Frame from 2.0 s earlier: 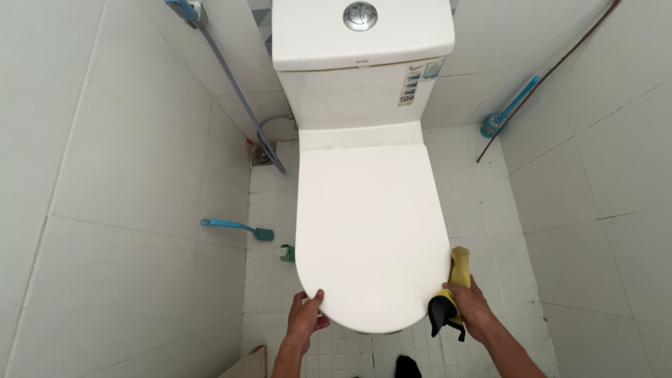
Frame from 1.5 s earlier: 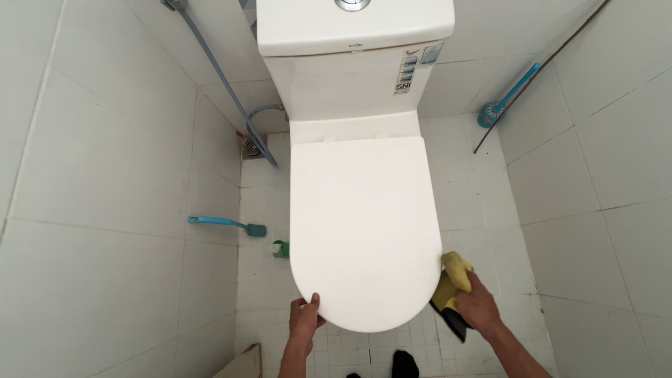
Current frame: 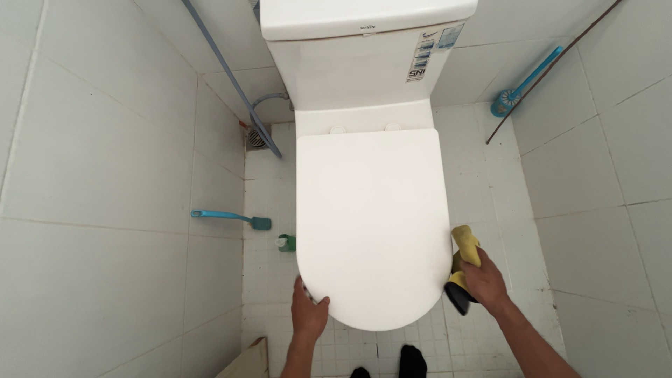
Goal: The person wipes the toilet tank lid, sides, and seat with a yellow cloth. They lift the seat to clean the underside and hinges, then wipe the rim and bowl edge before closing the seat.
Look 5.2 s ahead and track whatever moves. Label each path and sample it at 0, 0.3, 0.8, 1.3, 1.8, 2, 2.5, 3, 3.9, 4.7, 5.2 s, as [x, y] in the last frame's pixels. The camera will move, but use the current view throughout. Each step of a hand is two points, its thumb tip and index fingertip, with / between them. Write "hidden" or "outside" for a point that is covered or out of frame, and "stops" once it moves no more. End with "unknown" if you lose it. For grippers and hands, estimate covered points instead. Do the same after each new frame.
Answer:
yellow cloth with black trim: [462, 269] [446, 269] [466, 225] [411, 217] [422, 184] [412, 165] [376, 208] [416, 227] [396, 201] [421, 183] [387, 270]
left hand: [327, 299]/[301, 277] [331, 295]/[295, 269] [334, 287]/[293, 248] [333, 260]/[318, 208] stops
right hand: [464, 263]/[468, 248] [445, 263]/[455, 246] [467, 229]/[489, 203] [388, 241]/[392, 211] [400, 198]/[408, 172] [384, 181]/[394, 155] [352, 235]/[352, 208] [393, 255]/[394, 225] [371, 228]/[373, 200] [399, 202]/[405, 175] [368, 300]/[362, 268]

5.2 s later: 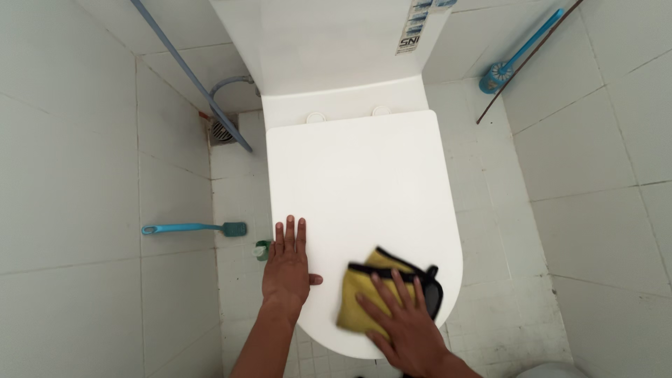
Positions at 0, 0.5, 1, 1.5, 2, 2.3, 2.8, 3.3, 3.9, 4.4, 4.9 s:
yellow cloth with black trim: [388, 293] [422, 200] [376, 201] [375, 216] [368, 195] [369, 186] [401, 145] [310, 144] [299, 248] [358, 256] [391, 221]
left hand: [321, 280]/[300, 222] [324, 280]/[300, 222] [324, 281]/[301, 222] [325, 278]/[303, 219] [368, 225]/[362, 203] [401, 203]/[384, 177] [434, 163]/[416, 130] [356, 149]/[318, 119] [335, 247]/[307, 221] [386, 261]/[355, 228] [317, 263]/[303, 239]
right hand: [368, 331]/[359, 294] [398, 229]/[399, 195] [353, 235]/[348, 199] [358, 255]/[346, 219] [429, 175]/[434, 154] [437, 179]/[440, 161] [432, 172]/[444, 151] [423, 180]/[440, 154] [423, 185]/[440, 158] [378, 259]/[369, 227] [372, 254]/[376, 210]

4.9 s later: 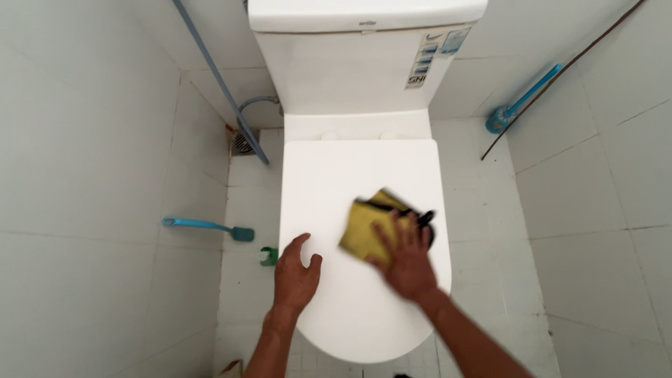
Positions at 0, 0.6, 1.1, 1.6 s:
yellow cloth with black trim: [385, 228] [419, 272] [405, 277] [425, 315]
left hand: [315, 258]/[306, 237] [291, 278]/[279, 251] [286, 279]/[272, 247] [303, 276]/[280, 226]
right hand: [365, 256]/[373, 218] [419, 296]/[417, 274] [416, 274]/[428, 251] [469, 275]/[484, 235]

